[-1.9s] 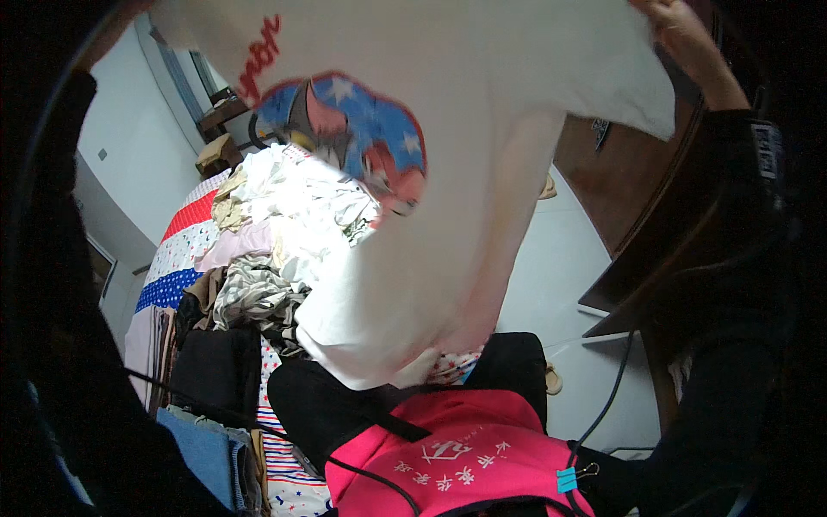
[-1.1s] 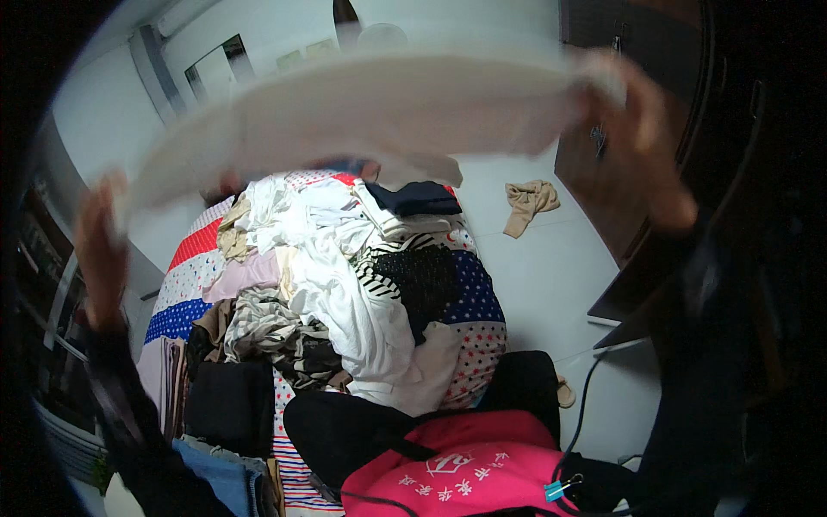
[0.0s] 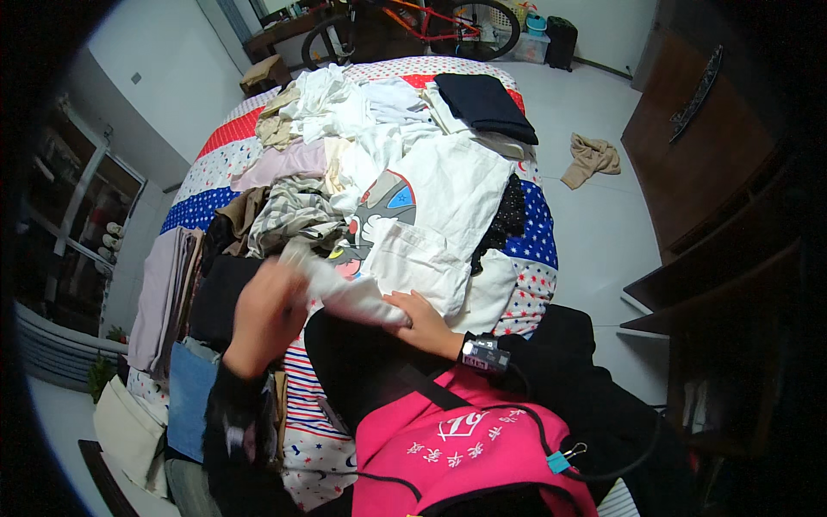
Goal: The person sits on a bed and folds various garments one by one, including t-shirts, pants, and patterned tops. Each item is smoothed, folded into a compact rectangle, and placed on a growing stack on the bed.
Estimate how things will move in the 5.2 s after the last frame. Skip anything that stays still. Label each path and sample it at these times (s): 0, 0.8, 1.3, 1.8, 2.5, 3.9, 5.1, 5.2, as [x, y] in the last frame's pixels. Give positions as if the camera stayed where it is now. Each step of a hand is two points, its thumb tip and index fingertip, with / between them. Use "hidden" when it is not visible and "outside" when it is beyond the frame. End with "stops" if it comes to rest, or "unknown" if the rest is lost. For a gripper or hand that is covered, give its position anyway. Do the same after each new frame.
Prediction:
white cartoon print t-shirt: [413, 233] [421, 230] [429, 252] [461, 271] [468, 284] [454, 345] [469, 376] [441, 389]
left hand: [299, 304]/[302, 276] [334, 282]/[325, 251] [384, 248]/[396, 231] [397, 248]/[413, 262] [452, 254]/[443, 256] [471, 341]/[487, 329] [491, 354]/[490, 331] [464, 361]/[463, 339]
right hand: [390, 329]/[389, 297] [409, 310]/[434, 263] [449, 305]/[441, 297] [469, 222]/[471, 218] [484, 225]/[480, 213] [523, 374]/[509, 352] [570, 323]/[564, 310] [556, 333]/[549, 311]

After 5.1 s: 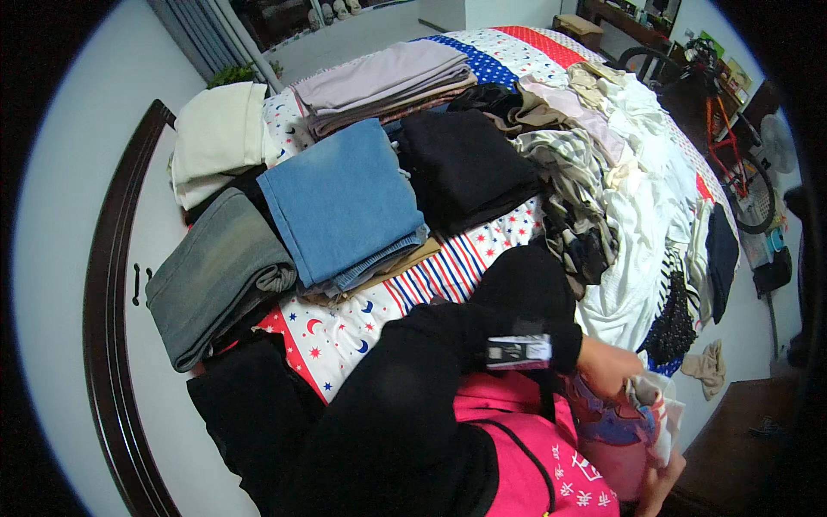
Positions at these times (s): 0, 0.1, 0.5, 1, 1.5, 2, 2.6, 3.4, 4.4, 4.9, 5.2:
white cartoon print t-shirt: [624, 427] [625, 420] [417, 210] [344, 214] [341, 203] stops
white button-up shirt: [633, 252] [633, 252] [633, 252] [633, 252] [633, 252] [633, 252] [635, 269] [696, 380] [645, 339] [655, 347] [636, 341]
left hand: [623, 422]/[632, 407] [621, 411]/[628, 396] [405, 132]/[418, 110] [357, 179]/[344, 153] [378, 260]/[385, 203] [499, 270]/[519, 224] [621, 303]/[611, 263] [632, 380]/[653, 380] [607, 291]/[601, 287] [614, 377]/[620, 381] [613, 370]/[608, 380]
right hand: [651, 454]/[657, 442] [647, 451]/[659, 434] [509, 324]/[519, 268] [593, 356]/[589, 352] [561, 365]/[556, 363] [570, 379]/[565, 376] [611, 351]/[610, 349] outside/[727, 495] [580, 379]/[585, 377] [638, 366]/[634, 367] [647, 275]/[655, 272]

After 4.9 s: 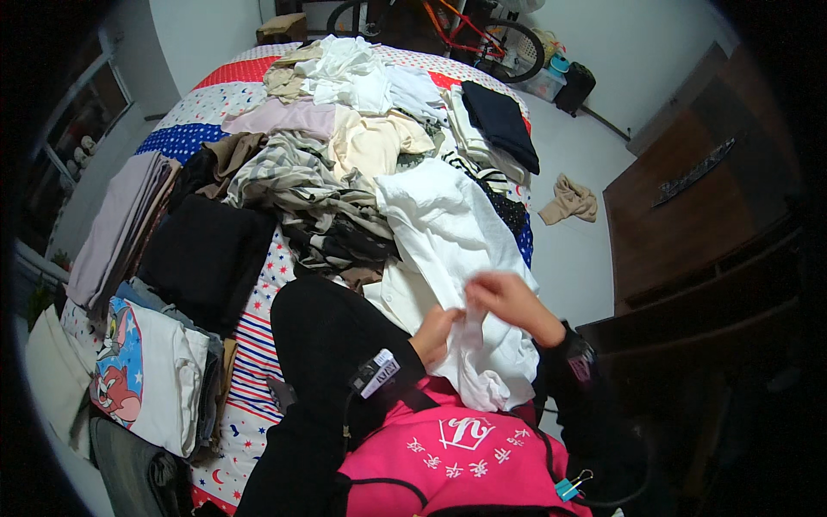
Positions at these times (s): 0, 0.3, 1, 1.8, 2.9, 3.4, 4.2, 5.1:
white button-up shirt: [463, 271] [450, 273] [471, 306] [468, 296] [469, 308] [479, 314] [487, 318] [512, 334]
left hand: [465, 311]/[475, 307] [461, 304]/[467, 312] [408, 256]/[428, 260] [392, 252]/[401, 253] [389, 253]/[394, 254] [384, 250]/[388, 249] [375, 269]/[375, 256] [449, 316]/[452, 310]
right hand: [469, 292]/[469, 293] [420, 205]/[428, 195] [488, 353]/[490, 348] [532, 328]/[529, 326] [512, 350]/[510, 338] [548, 349]/[549, 336] [550, 390]/[558, 388] [569, 383]/[574, 381]

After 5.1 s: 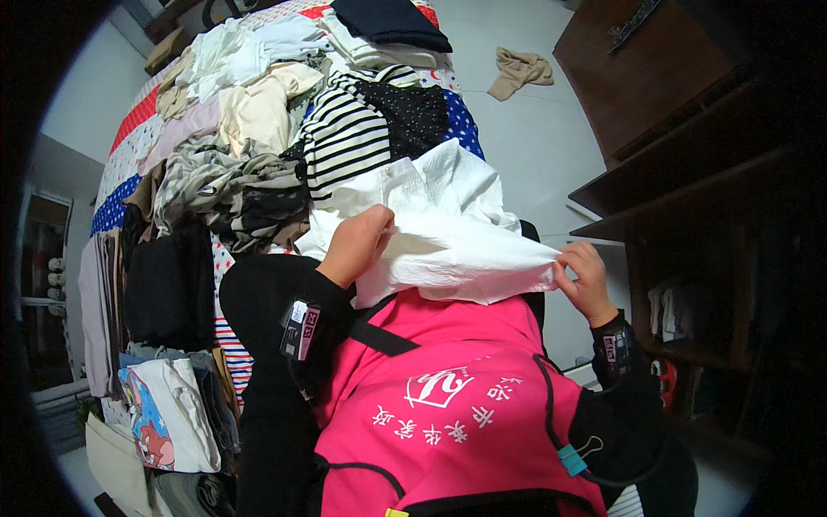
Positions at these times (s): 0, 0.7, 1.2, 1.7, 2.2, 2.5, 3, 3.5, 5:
white button-up shirt: [446, 233] [459, 235] [468, 38] outside outside outside [316, 157] [297, 185] [314, 171]
left hand: [385, 235]/[385, 228] [407, 271]/[406, 260] outside unknown
right hand: [556, 266]/[561, 262] [569, 248]/[574, 247] [711, 39]/[702, 31] unknown

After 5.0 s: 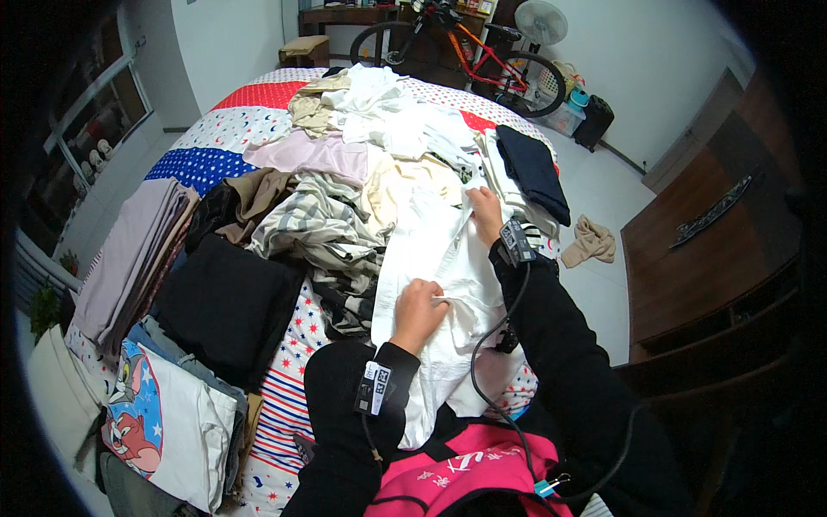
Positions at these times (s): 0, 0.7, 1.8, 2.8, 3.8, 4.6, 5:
white button-up shirt: [437, 291] [440, 294] [448, 335] [442, 315] [462, 306] [462, 282] [477, 321]
left hand: [446, 304]/[437, 297] [429, 283]/[424, 276] [406, 404]/[408, 394] [422, 443]/[428, 425] [434, 417]/[433, 404] [427, 334]/[442, 321] [434, 389]/[445, 380]
right hand: [467, 190]/[465, 192] [448, 316]/[449, 288] [525, 387]/[528, 380] [459, 331]/[455, 307] [456, 373]/[448, 348] [484, 347]/[486, 317] [521, 378]/[519, 372]

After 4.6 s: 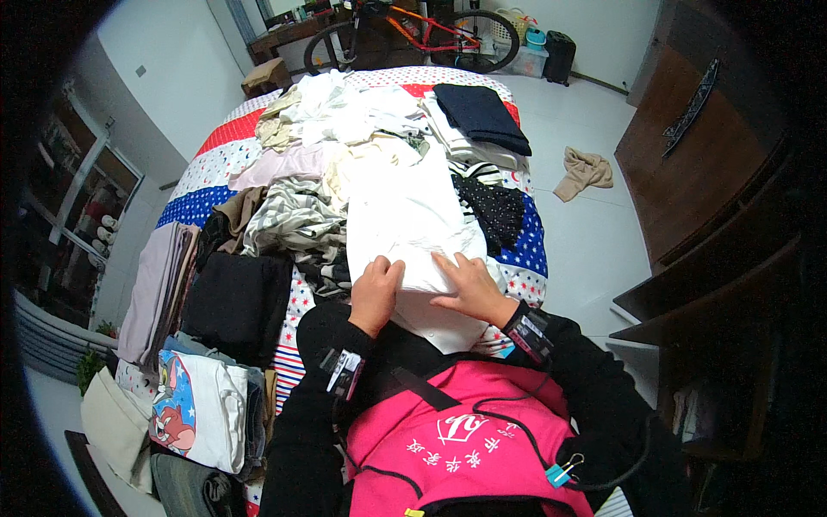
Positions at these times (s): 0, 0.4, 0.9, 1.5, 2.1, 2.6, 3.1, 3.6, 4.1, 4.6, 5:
white button-up shirt: [407, 226] [416, 254] [426, 265] [427, 261] [182, 346] [193, 415] [198, 397] stops
black and white striped top: [476, 174] [476, 174] [476, 174] [476, 174] [476, 174] [476, 174] [476, 174] [427, 228] [444, 249] [520, 292] [487, 348]
left hand: [390, 281]/[400, 266] [396, 323]/[399, 312] [384, 268]/[382, 252] [437, 296]/[441, 297] [175, 359]/[184, 333] [184, 432]/[149, 439] [188, 384]/[172, 384] [176, 393]/[161, 388] [191, 371]/[163, 358] [462, 306]/[437, 263] [459, 306]/[473, 309]
right hand: [446, 281]/[437, 251] [475, 299]/[473, 294] [460, 264]/[460, 246] [446, 252]/[436, 246] [241, 296]/[227, 284] [374, 326]/[370, 326] [457, 311]/[454, 315] [460, 241]/[473, 218] [458, 313]/[467, 301] [572, 312]/[557, 262] [556, 287]/[543, 307]

